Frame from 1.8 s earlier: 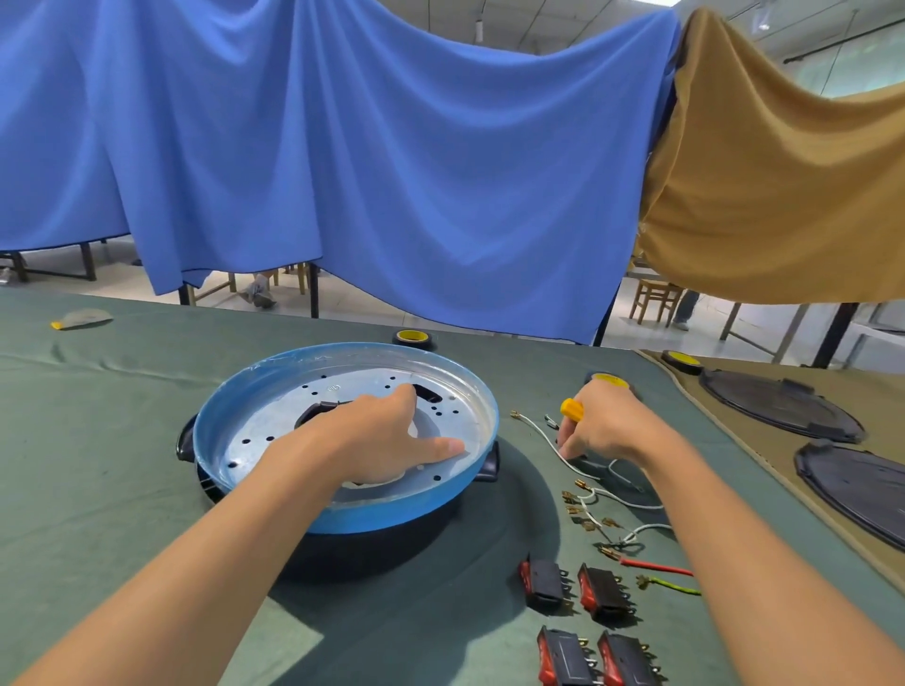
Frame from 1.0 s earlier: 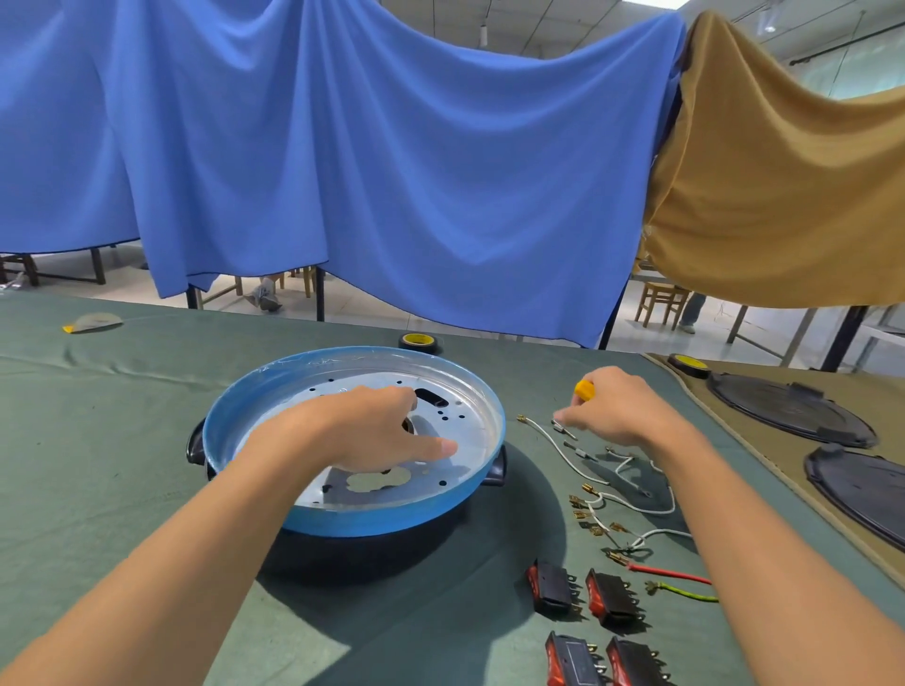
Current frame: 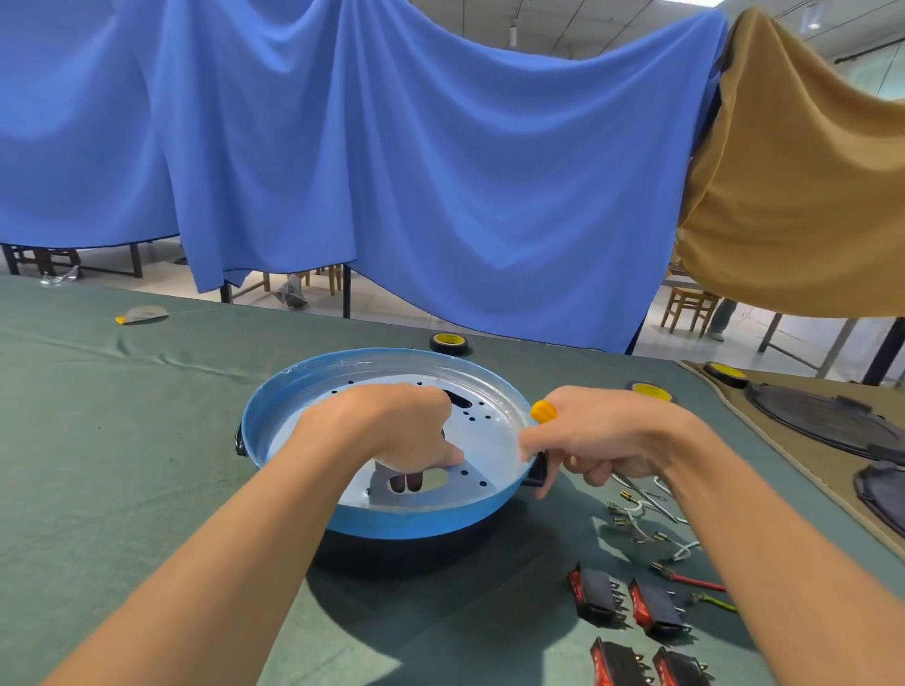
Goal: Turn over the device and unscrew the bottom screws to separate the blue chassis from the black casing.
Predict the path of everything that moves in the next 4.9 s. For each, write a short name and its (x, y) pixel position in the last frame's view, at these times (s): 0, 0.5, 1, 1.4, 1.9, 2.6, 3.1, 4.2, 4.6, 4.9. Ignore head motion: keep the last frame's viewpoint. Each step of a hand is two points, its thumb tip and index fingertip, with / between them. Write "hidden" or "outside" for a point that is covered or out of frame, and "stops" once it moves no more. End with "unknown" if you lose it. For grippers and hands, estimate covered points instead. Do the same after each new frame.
yellow-handled screwdriver: (546, 413) (573, 397) (560, 396) (592, 344) (576, 335) (563, 368) stops
round blue metal chassis: (392, 440) (425, 441) (425, 441) (420, 440) stops
black ring-shaped casing: (396, 547) (412, 551) (419, 552) (429, 554) stops
left hand: (468, 445)/(436, 452) (473, 448)/(436, 455) (476, 460)/(440, 459) (542, 463)/(521, 439) (526, 470)/(511, 451) (525, 466)/(507, 455) (524, 464)/(503, 458) (524, 465)/(516, 447) stops
right hand: (521, 456)/(550, 453) (532, 414)/(575, 420) (534, 429)/(537, 431) (567, 326)/(565, 306) (565, 291)/(576, 268) (535, 319)/(574, 334) (538, 327)/(575, 340) (551, 335)/(572, 339) (552, 341)/(570, 335) (553, 342)/(571, 338)

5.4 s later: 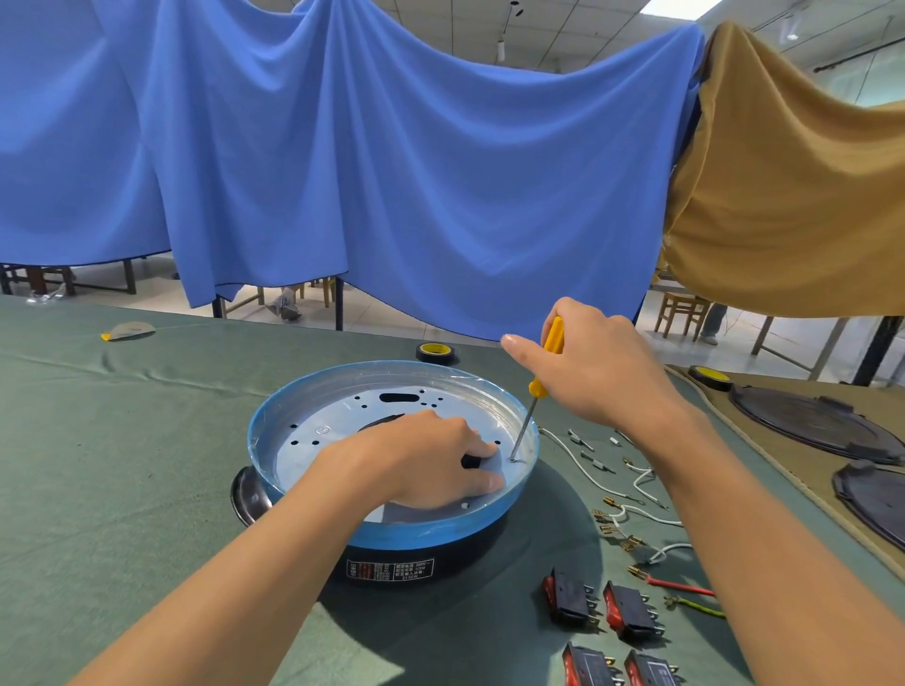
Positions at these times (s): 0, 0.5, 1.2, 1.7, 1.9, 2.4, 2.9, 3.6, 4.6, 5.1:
yellow-handled screwdriver: (540, 382) (534, 381) (537, 358) (524, 382) (531, 379) stops
left hand: (501, 472)/(497, 449) (500, 473)/(488, 462) (504, 471)/(508, 452) (503, 463)/(489, 470) (500, 466)/(486, 456) (501, 466)/(489, 455) (507, 459)/(475, 482) (503, 462)/(485, 459) (506, 461)/(493, 461) (508, 460)/(495, 461)
right hand: (508, 336)/(545, 345) (522, 346)/(539, 332) (523, 348)/(535, 325) (515, 341)/(526, 319) (511, 335)/(536, 333) (523, 342)/(543, 335) (521, 341)/(547, 330) (523, 343)/(545, 328) (521, 332)/(551, 337) (510, 341)/(545, 331)

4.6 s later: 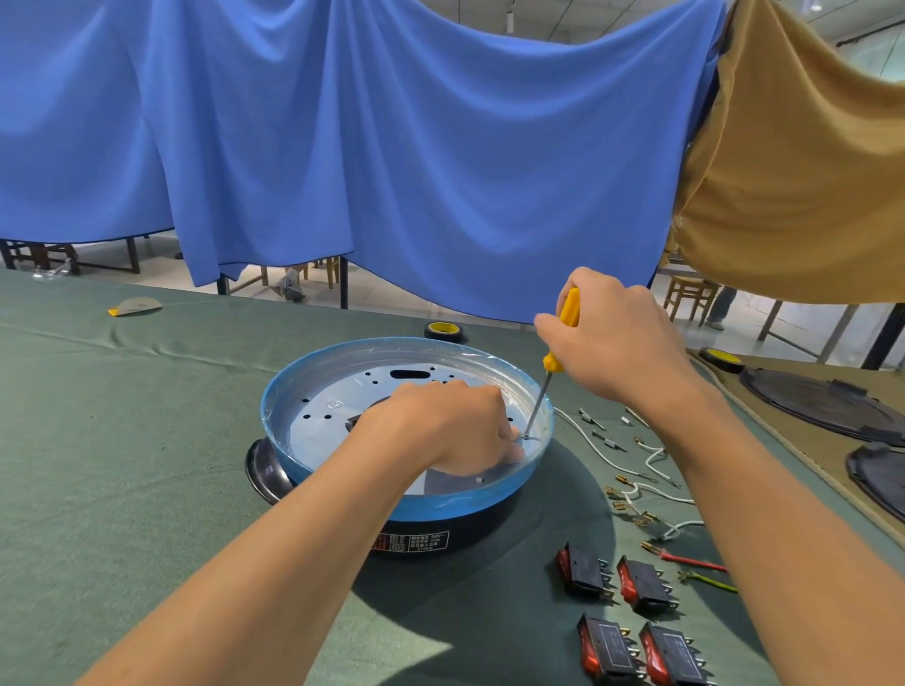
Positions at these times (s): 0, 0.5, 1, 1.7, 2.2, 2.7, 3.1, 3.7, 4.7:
yellow-handled screwdriver: (553, 361) (550, 359) (551, 361) (549, 361) (551, 361) (561, 344) (552, 357) stops
left hand: (520, 436)/(505, 437) (522, 436)/(507, 437) (521, 437)/(510, 438) (517, 435)/(509, 438) (521, 435)/(508, 437) (520, 428)/(509, 432) (523, 432)/(514, 427) (521, 428)/(504, 431) (524, 425)/(523, 426)
right hand: (537, 307)/(568, 313) (526, 316)/(562, 306) (525, 305)/(564, 308) (533, 306)/(560, 313) (527, 308)/(567, 319) (547, 304)/(569, 294) (533, 315)/(555, 303) (532, 307)/(568, 315) (533, 311)/(566, 319)

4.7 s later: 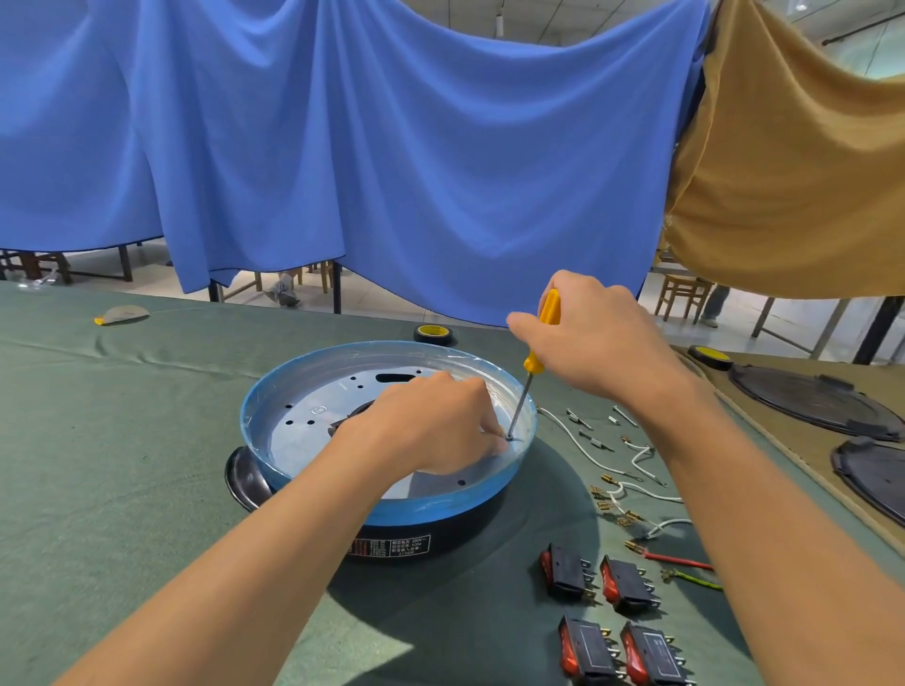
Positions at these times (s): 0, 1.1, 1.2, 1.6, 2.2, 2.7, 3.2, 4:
yellow-handled screwdriver: (534, 361) (560, 331) (564, 326) (571, 323) (568, 326) (565, 328) (562, 330) (546, 355)
right hand: (513, 312)/(546, 320) (551, 297)/(567, 288) (557, 292)/(573, 283) (564, 287)/(579, 279) (561, 291)/(576, 287) (558, 293)/(573, 290) (552, 297)/(568, 291) (530, 316)/(548, 313)

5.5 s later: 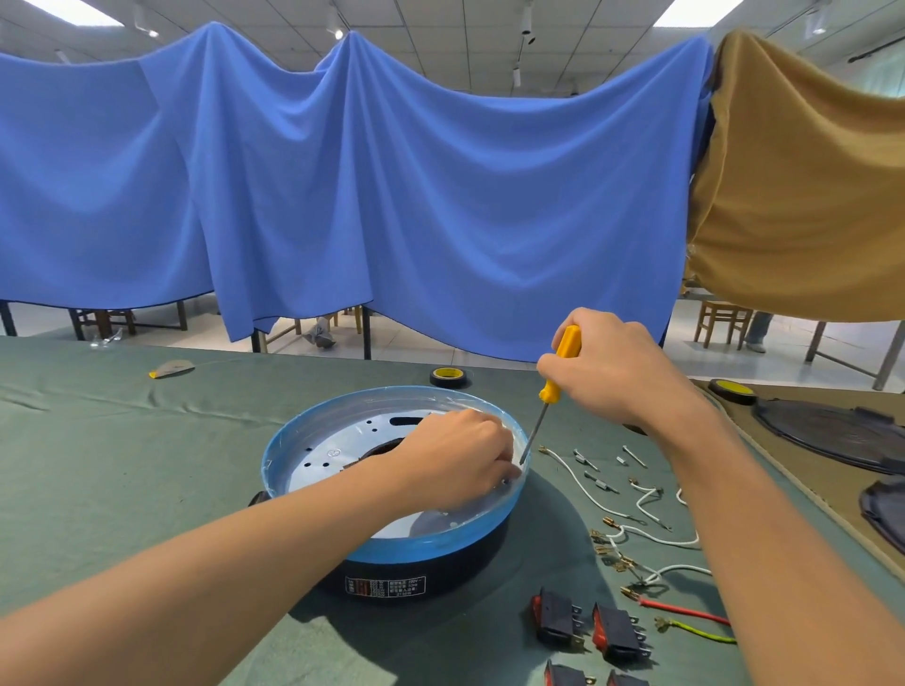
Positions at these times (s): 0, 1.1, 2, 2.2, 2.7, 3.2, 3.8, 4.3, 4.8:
yellow-handled screwdriver: (552, 390) (626, 362) (651, 445) (653, 405) (562, 410) (475, 487) (467, 640) (524, 497) (511, 520)
round blue metal chassis: (396, 471) (393, 472) (385, 468) (386, 471) (384, 451) (347, 388) (370, 377) (405, 392) (437, 402)
black ring-shaped casing: (396, 579) (396, 579) (396, 579) (396, 579) (396, 579) (382, 544) (358, 573) (355, 560) (377, 574)
left hand: (519, 456)/(509, 458) (559, 372)/(541, 379) (551, 439)/(526, 427) (551, 487)/(516, 420) (481, 518)/(471, 432) (444, 464)/(431, 378) (448, 443)/(484, 371) (475, 435)/(506, 387) (515, 445)/(524, 416)
right hand: (542, 358)/(557, 354) (586, 410)/(595, 399) (654, 467)/(659, 448) (645, 424)/(657, 430) (543, 427)/(544, 435) (434, 534)/(421, 518) (439, 643)/(406, 652) (453, 537)/(457, 525) (457, 540)/(457, 535)

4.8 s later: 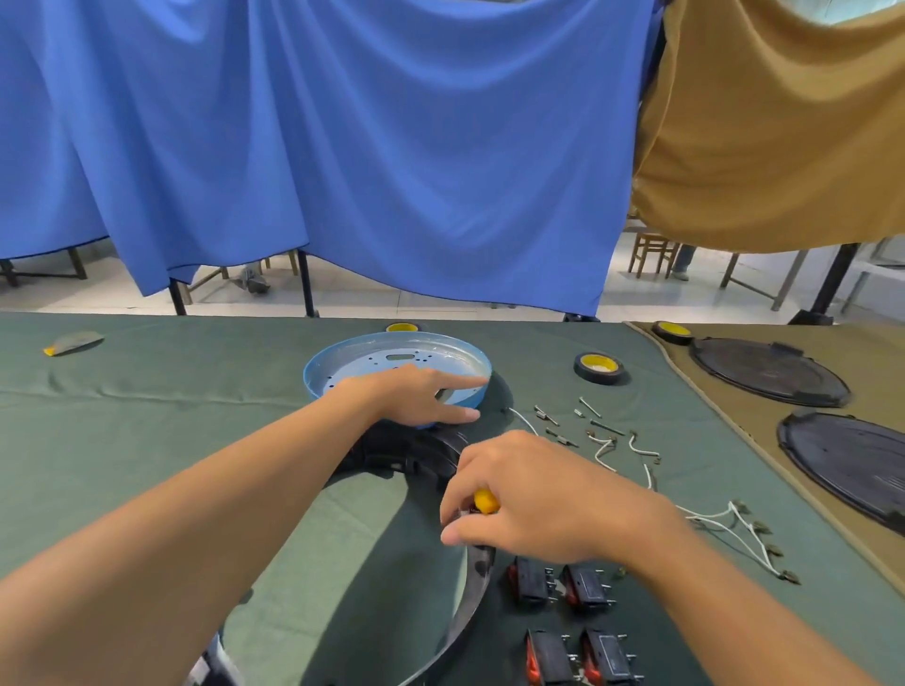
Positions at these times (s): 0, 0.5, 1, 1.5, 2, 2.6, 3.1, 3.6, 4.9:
yellow-handled screwdriver: (486, 501) (548, 413) (548, 455) (550, 439) (544, 382) (498, 411) (476, 414) (523, 363) (505, 359)
round blue metal chassis: (397, 372) (398, 401) stops
black ring-shaped casing: (353, 566) (334, 579) (323, 572) (331, 597) (313, 569) (312, 574) (312, 566) (307, 559) (307, 552)
left hand: (479, 409)/(486, 376) (511, 477)/(416, 501) (489, 517)/(465, 550) (461, 459)/(445, 498) (508, 550)/(443, 558) (490, 551)/(434, 575) (489, 535)/(436, 559) (478, 513)/(420, 537) (470, 518)/(413, 547)
right hand: (435, 528)/(433, 519) (502, 423)/(503, 432) (510, 467)/(513, 475) (529, 458)/(512, 445) (527, 349)/(541, 340) (471, 381)/(480, 364) (450, 395)/(451, 371) (512, 314)/(520, 294) (481, 317)/(486, 315)

